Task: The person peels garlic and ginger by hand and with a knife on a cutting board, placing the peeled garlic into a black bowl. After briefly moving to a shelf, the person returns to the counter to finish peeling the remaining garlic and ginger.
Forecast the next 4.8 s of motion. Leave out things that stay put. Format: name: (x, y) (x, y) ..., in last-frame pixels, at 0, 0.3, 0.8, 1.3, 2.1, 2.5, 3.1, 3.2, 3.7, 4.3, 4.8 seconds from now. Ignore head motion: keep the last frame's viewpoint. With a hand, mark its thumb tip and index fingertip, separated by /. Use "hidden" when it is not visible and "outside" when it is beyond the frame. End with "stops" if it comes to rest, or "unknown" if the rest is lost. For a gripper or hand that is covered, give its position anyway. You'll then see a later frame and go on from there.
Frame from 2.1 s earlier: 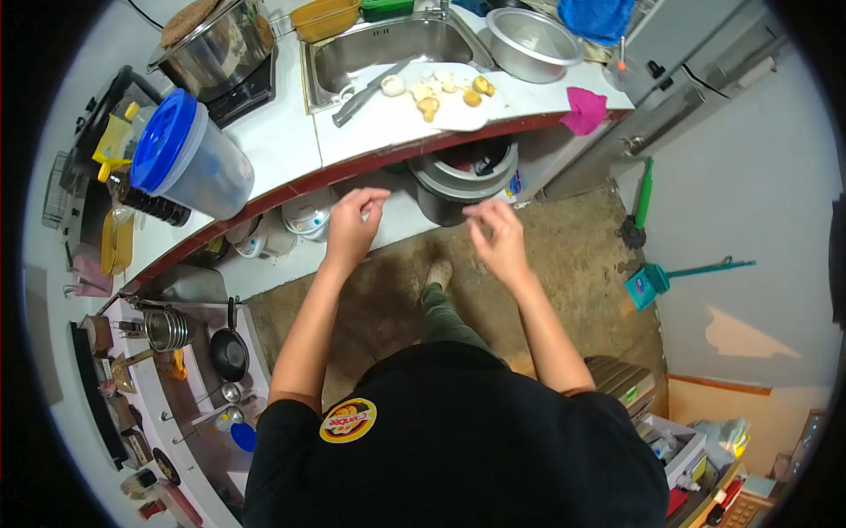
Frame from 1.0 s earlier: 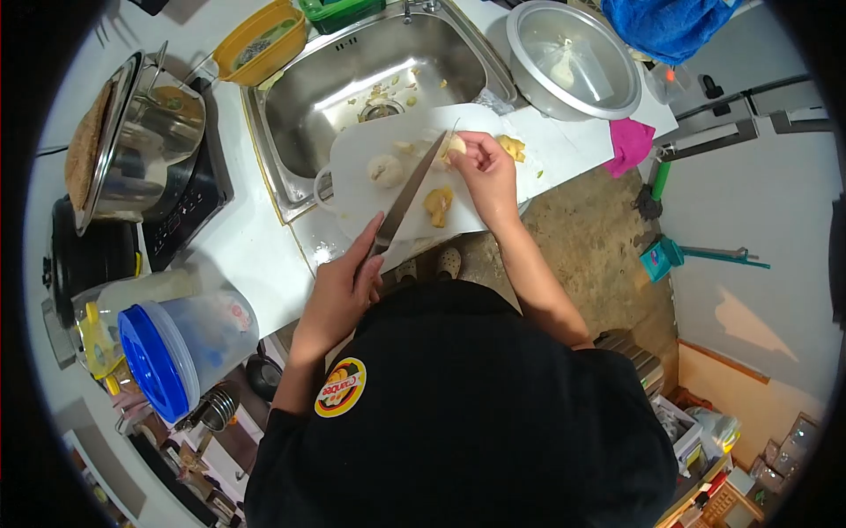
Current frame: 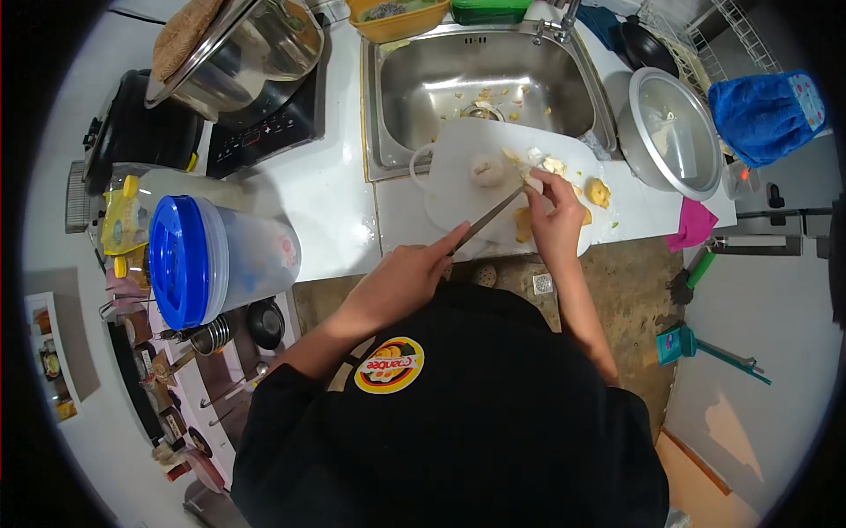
kitchen knife with grey handle: (478, 224) (508, 225) (481, 165) (509, 159) (509, 159) (509, 159) (509, 159) (495, 160) (536, 167) (582, 186) (586, 186)
partial garlic bulb: (534, 182) (559, 178) (570, 176) (543, 188) (534, 186) (541, 186) (570, 185) (577, 191) (552, 189) (557, 192) (566, 188)
left hand: (449, 263)/(469, 220) (458, 259)/(479, 220) (432, 209)/(448, 174) (528, 202)/(536, 169) (528, 193)/(531, 175) (529, 180)/(534, 166) (493, 194)/(500, 162) (460, 206)/(470, 168) (477, 163)/(488, 160) (555, 207)/(511, 178) (560, 201)/(525, 186)
right hand: (529, 190)/(534, 175) (549, 179)/(551, 171) (567, 179)/(568, 164) (538, 189)/(538, 180) (534, 182)/(534, 189) (544, 183)/(545, 182) (555, 186)/(568, 167) (560, 193)/(573, 174) (556, 168)/(542, 180) (543, 175)/(551, 174) (569, 168)/(570, 154)

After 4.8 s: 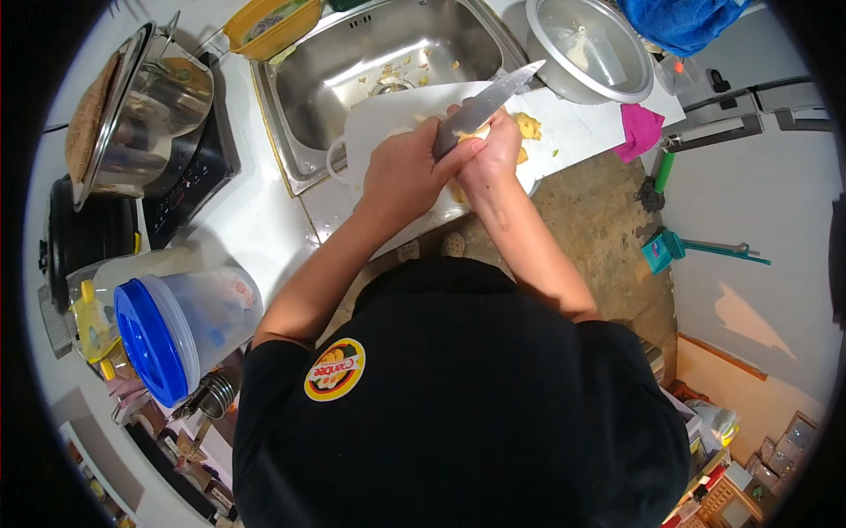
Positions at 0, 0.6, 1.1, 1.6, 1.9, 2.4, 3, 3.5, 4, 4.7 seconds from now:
kitchen knife with grey handle: (463, 120) (459, 123) (440, 150) (399, 187) (390, 216) (388, 221) (400, 198) (385, 126) (371, 143) (371, 143)
partial garlic bulb: (473, 132) (465, 140) (434, 175) (433, 178) (427, 183) (425, 183) (425, 179) (433, 168) (426, 161) (422, 153)
left hand: (476, 147)/(438, 145) (466, 150)/(434, 145) (429, 180)/(409, 159) (387, 223)/(376, 219) (373, 250)/(361, 247) (374, 256)/(360, 253) (390, 225)/(381, 223) (376, 160)/(374, 131) (416, 147)/(423, 159) (402, 125)/(423, 136)
right hand: (479, 111)/(474, 97) (469, 103)/(455, 99) (433, 151)/(419, 147) (427, 183)/(438, 172) (423, 188)/(431, 180) (420, 189)/(426, 176) (417, 190)/(424, 172) (427, 174)/(430, 160) (427, 163)/(434, 167) (444, 135)/(431, 155)

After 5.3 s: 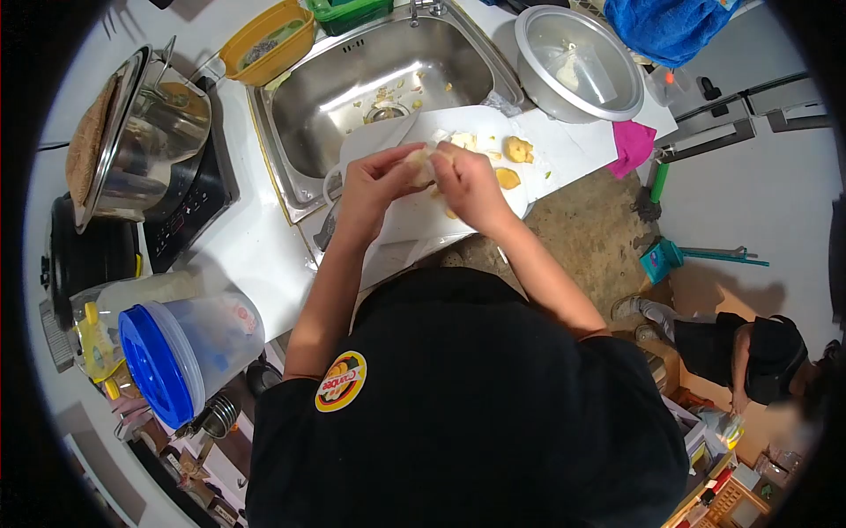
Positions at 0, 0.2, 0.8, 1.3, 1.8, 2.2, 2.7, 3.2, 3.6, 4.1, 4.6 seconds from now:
partial garlic bulb: (422, 164) (403, 146) (393, 138) (441, 159) (452, 159) (435, 167) (437, 178) (452, 175) (426, 177) (420, 170) (430, 167)
left hand: (414, 162)/(422, 147) (379, 144)/(397, 128) (400, 140)/(392, 120) (429, 160)/(429, 145) (441, 172)/(435, 152) (435, 179)/(428, 169) (425, 184)/(426, 164) (407, 203)/(415, 181) (408, 177)/(419, 169) (395, 176)/(384, 167) (399, 178)/(394, 163)
right hand: (430, 160)/(438, 172) (448, 109)/(450, 132) (409, 107)/(415, 101) (459, 150)/(442, 147) (442, 166)/(453, 161) (432, 169)/(435, 178) (429, 179)/(434, 178) (447, 174)/(448, 184) (419, 182)/(423, 189) (398, 171)/(398, 169) (410, 166)/(406, 167)

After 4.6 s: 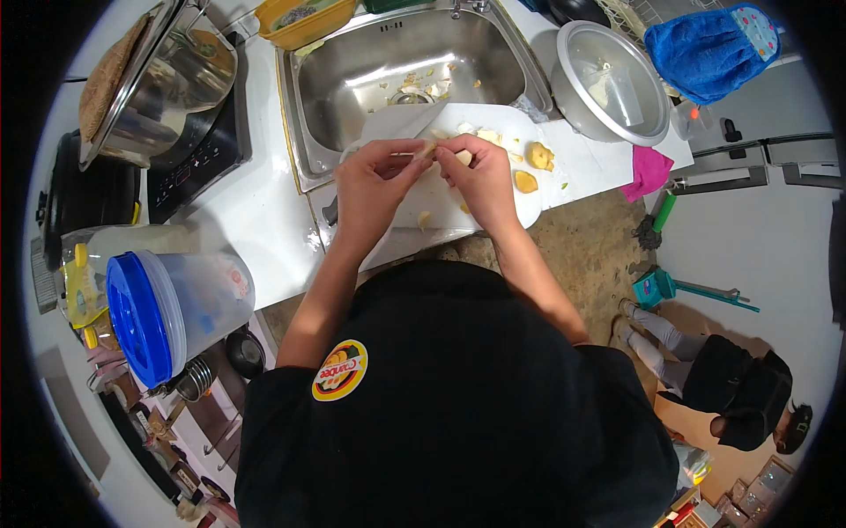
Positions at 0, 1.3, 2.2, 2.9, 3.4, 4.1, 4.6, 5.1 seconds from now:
kitchen knife with grey handle: (407, 129) (407, 129) (407, 129) (407, 129) (407, 129) (407, 129) (410, 139) (378, 140)
partial garlic bulb: (457, 157) (453, 161) (454, 170) (478, 142) (438, 159) (492, 139) stops
large knobby ginger piece: (475, 201) (475, 201) (475, 201) (475, 201) (475, 201) (475, 201) (502, 177) (508, 176)
left hand: (425, 162)/(422, 146) (421, 155)/(421, 147) (427, 160)/(425, 158) (412, 162)/(410, 161) (432, 162)/(435, 144) (418, 221)/(417, 209) (386, 190)/(390, 159) (366, 179)/(365, 147)
right hand: (436, 152)/(432, 153) (431, 162)/(433, 149) (430, 169)/(436, 158) (474, 142)/(466, 132) (443, 155)/(434, 153) (503, 192)/(506, 174) (505, 196)/(509, 178) (496, 152)/(504, 132)

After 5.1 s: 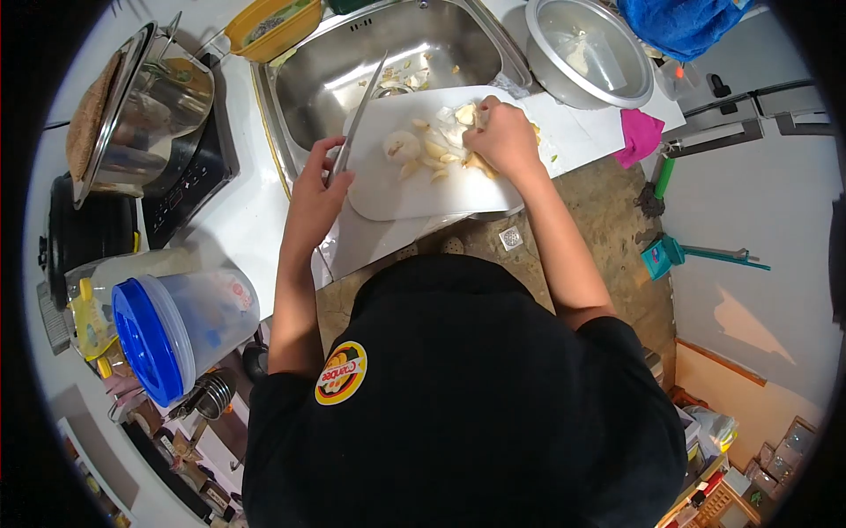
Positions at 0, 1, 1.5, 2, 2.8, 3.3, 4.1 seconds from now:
kitchen knife with grey handle: (352, 135) (429, 128) (448, 150) (408, 175) (402, 177) (413, 191) (361, 161)
partial garlic bulb: (473, 116) (445, 151) (459, 165) (500, 166) (480, 167) (440, 183) hidden
left hand: (348, 176)/(344, 145) (452, 164)/(436, 145) (455, 179)/(438, 161) (387, 199)/(379, 196) (384, 197)/(379, 188) (384, 236)/(400, 188) (341, 214)/(343, 164)
right hand: (478, 132)/(484, 112) (456, 159)/(435, 136) (446, 157)/(425, 136) (493, 175)/(497, 157) (476, 180)/(490, 167) (441, 195)/(439, 181) (398, 164)/(398, 138)

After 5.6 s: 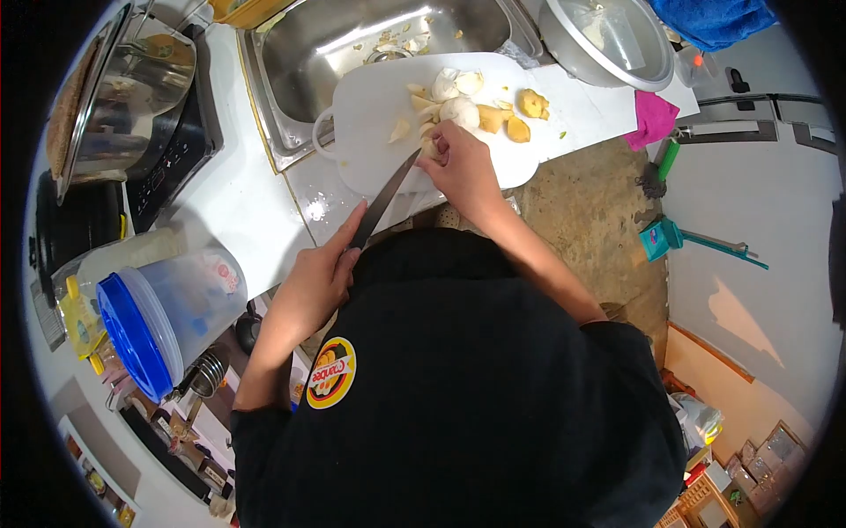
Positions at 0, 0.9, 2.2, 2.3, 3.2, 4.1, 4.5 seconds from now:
kitchen knife with grey handle: (377, 209) (379, 204) (355, 211) (353, 212) (392, 100) (392, 100) (385, 113)
single garlic clove: (430, 149) (422, 152) (435, 145) (433, 143) (426, 145) (425, 131) (456, 129)
left hand: (357, 257)/(364, 203) (353, 247)/(366, 193) (338, 231)/(353, 192) (334, 229)/(349, 188) (426, 158)/(432, 131) (407, 123)/(408, 120) (374, 143)/(372, 110)
right hand: (422, 163)/(434, 139) (425, 159)/(424, 145) (434, 144)/(429, 145) (435, 144)/(429, 144) (430, 146)/(423, 146) (423, 131)/(416, 123) (469, 118)/(454, 109)

